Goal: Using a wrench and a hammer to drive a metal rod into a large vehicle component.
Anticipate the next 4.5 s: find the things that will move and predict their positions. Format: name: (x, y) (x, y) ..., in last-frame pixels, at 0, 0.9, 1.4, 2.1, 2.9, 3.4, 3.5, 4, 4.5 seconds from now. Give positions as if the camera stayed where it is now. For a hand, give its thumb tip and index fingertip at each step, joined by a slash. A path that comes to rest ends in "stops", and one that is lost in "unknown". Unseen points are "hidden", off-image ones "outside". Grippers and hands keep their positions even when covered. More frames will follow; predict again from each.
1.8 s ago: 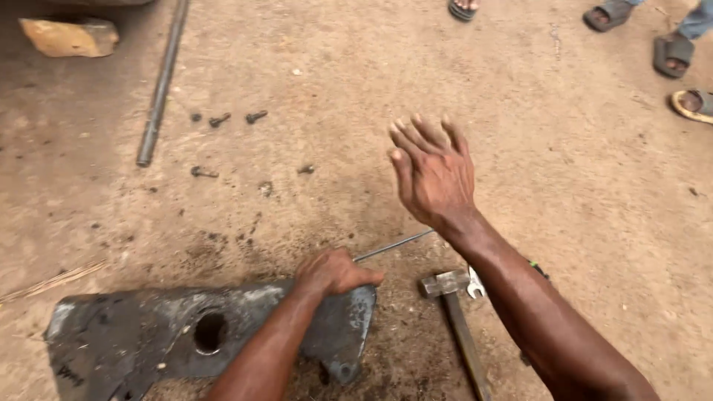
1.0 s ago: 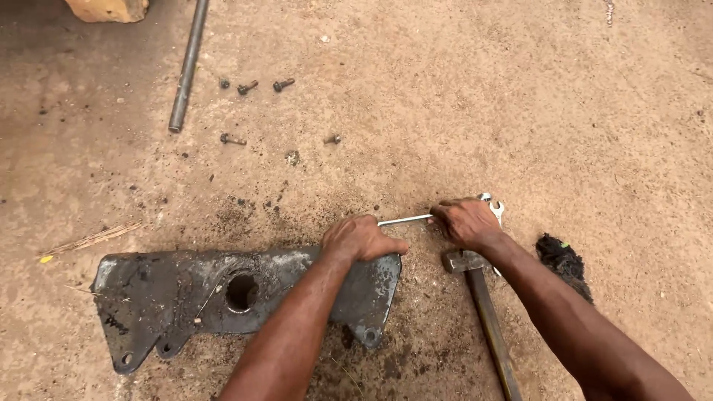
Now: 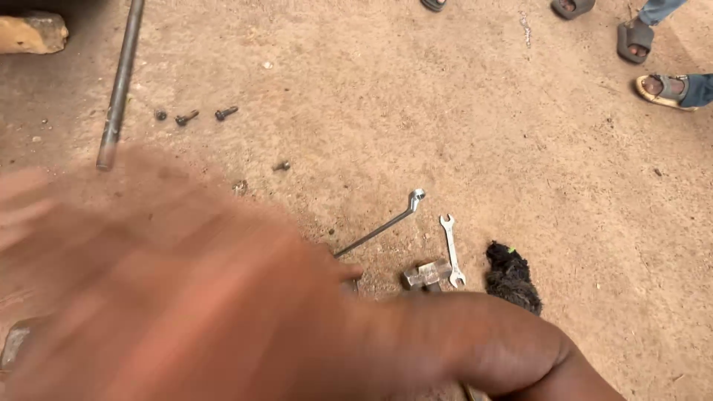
long offset ring wrench: (377, 232) (377, 240) (371, 234) (367, 230) (361, 248) (378, 253) (381, 254) (378, 242) (379, 233)
large dark metal vehicle bracket: (18, 340) (187, 340) (193, 335) (202, 331) (182, 336) (170, 331) (177, 334) (179, 333) (191, 319)
left hand: (356, 256)/(341, 253) (355, 271)/(319, 275) (357, 266)/(325, 273) (364, 265)/(333, 265) (353, 283)/(320, 293) (351, 279)/(316, 289) (350, 281)/(315, 293) (354, 267)/(322, 280) (354, 264)/(328, 267)
right hand: (273, 267)/(295, 264) (389, 203)/(397, 187) (378, 225)/(391, 237) (370, 225)/(383, 230) (334, 191)/(339, 204) (335, 202)/(316, 134) (411, 194)/(409, 199) (399, 237)/(400, 234) (393, 222)/(382, 228)

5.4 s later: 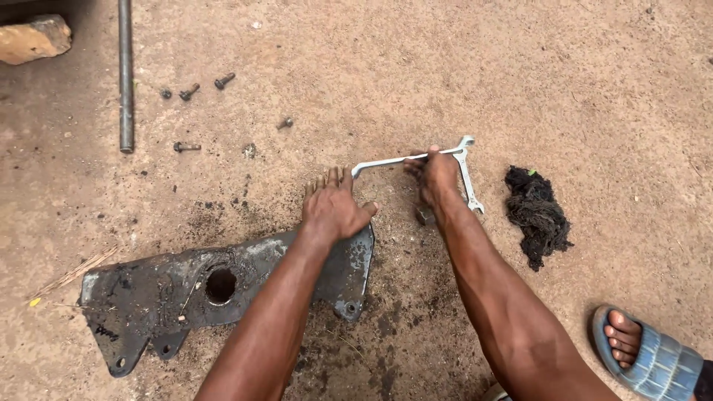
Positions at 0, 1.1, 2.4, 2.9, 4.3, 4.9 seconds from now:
long offset ring wrench: (410, 157) outside (341, 108) (417, 74) (360, 155) (371, 149)
large dark metal vehicle bracket: (224, 288) (239, 282) (205, 262) (228, 286) (234, 287) (239, 287)
left hand: (375, 212)/(345, 178) (379, 307)/(374, 285) (357, 236)/(345, 211) (370, 255)/(367, 230) (330, 156)/(325, 174) (338, 159)/(337, 180)
right hand: (432, 150)/(416, 154) outside (329, 84)/(335, 94) (405, 47)/(413, 59) (365, 136)/(364, 143) (374, 132)/(372, 138)

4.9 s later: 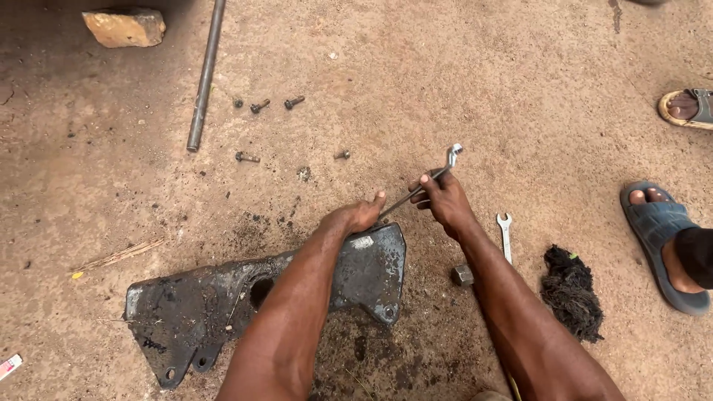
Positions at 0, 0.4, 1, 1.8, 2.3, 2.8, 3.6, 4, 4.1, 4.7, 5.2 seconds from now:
long offset ring wrench: (417, 190) (419, 192) (417, 189) (402, 192) (409, 193) (411, 199) (392, 181) (411, 186) (407, 188) (415, 178) (410, 187)
large dark metal vehicle bracket: (261, 295) (259, 294) (249, 292) (363, 273) (244, 287) (249, 292) (249, 288) (248, 287) (247, 290) (247, 274) (246, 278)
left hand: (382, 192)/(373, 210) (382, 192)/(372, 211) (407, 235)/(368, 241) (386, 232)/(362, 231) (388, 228)/(361, 238) (384, 230)/(366, 235) (389, 224)/(365, 230) (391, 224)/(365, 227) (390, 224)/(365, 230) (384, 215)/(363, 224) (383, 218)/(364, 225)
right hand: (424, 176)/(420, 180) (428, 179)/(423, 183) (411, 190)/(427, 211) (293, 147)/(310, 149) (399, 107)/(409, 66) (427, 147)/(434, 125) (389, 184)/(411, 189) (415, 180)/(418, 189) (410, 183)/(421, 193) (411, 138)/(411, 134) (421, 124)/(435, 91)

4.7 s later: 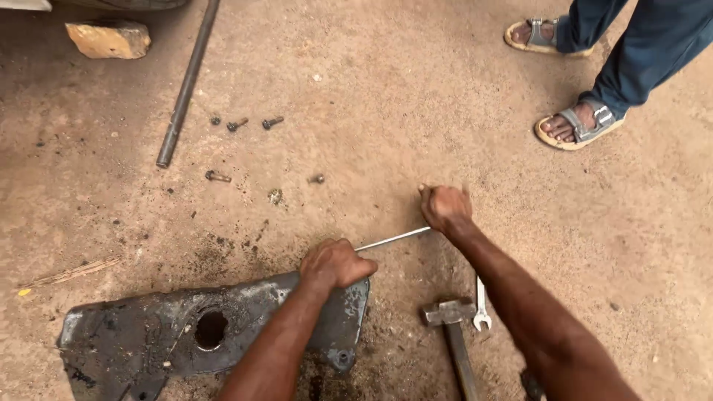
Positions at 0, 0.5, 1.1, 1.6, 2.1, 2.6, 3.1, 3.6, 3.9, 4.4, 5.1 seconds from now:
long offset ring wrench: (403, 235) (399, 240) (399, 237) (405, 229) (383, 221) (383, 221) (391, 233) (402, 241) (397, 240) (377, 223) (396, 227)
large dark metal vehicle bracket: (213, 332) (211, 337) (217, 330) (226, 327) (227, 326) (219, 338) (76, 355) (204, 341) (214, 333) (221, 325) (89, 356)
right hand: (400, 193)/(402, 187) (412, 177)/(428, 144) (404, 236)/(407, 233) (410, 226)/(410, 223) (380, 228)/(381, 222) (137, 339)/(139, 310) (343, 207)/(356, 176) (424, 188)/(433, 168) (391, 243)/(402, 242) (380, 228)/(402, 228) (327, 250)/(351, 253)

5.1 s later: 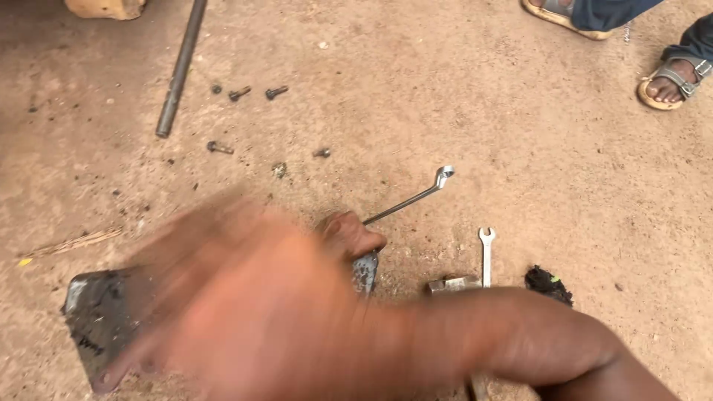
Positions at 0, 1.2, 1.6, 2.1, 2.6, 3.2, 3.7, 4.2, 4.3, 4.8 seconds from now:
long offset ring wrench: (408, 202) (404, 213) (404, 199) (386, 191) (390, 183) (434, 171) (403, 205) (402, 207) (406, 200) (391, 187)
large dark metal vehicle bracket: (106, 317) (215, 299) (223, 293) (232, 286) (219, 291) (214, 285) (226, 282) (225, 283) (228, 282) (236, 281)
left hand: (374, 243)/(359, 242) (372, 243)/(354, 244) (378, 239)/(355, 242) (385, 236)/(359, 240) (377, 240)/(354, 242) (374, 234)/(354, 231) (371, 235)/(355, 237) (373, 236)/(356, 233) (375, 234)/(357, 234) (388, 230)/(361, 235)
right hand: (340, 222)/(363, 226) (405, 213)/(409, 203) (400, 194)/(414, 204) (378, 202)/(396, 206) (370, 166)/(375, 178) (399, 161)/(394, 135) (397, 204)/(403, 192) (392, 206)/(397, 203) (393, 203)/(400, 201) (377, 199)/(388, 193)

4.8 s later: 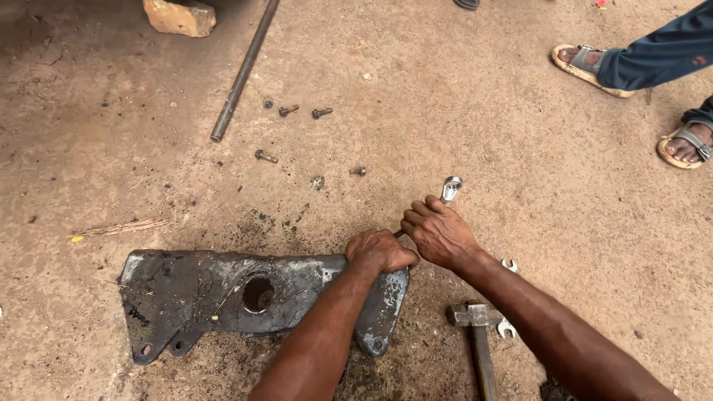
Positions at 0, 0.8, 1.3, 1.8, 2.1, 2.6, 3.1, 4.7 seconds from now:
long offset ring wrench: (421, 219) (419, 213) (442, 229) (435, 240) (436, 234) (421, 215) (424, 219) (435, 239)
large dark metal vehicle bracket: (262, 296) (135, 281) (265, 276) (255, 299) (259, 290) (264, 288) (180, 289) (263, 294)
right hand: (407, 229)/(418, 225) (434, 215)/(451, 222) (395, 187)/(414, 162) (448, 205)/(455, 186) (435, 236)/(431, 230) (411, 225)/(431, 227) (404, 252)/(415, 245) (431, 241)/(433, 237)

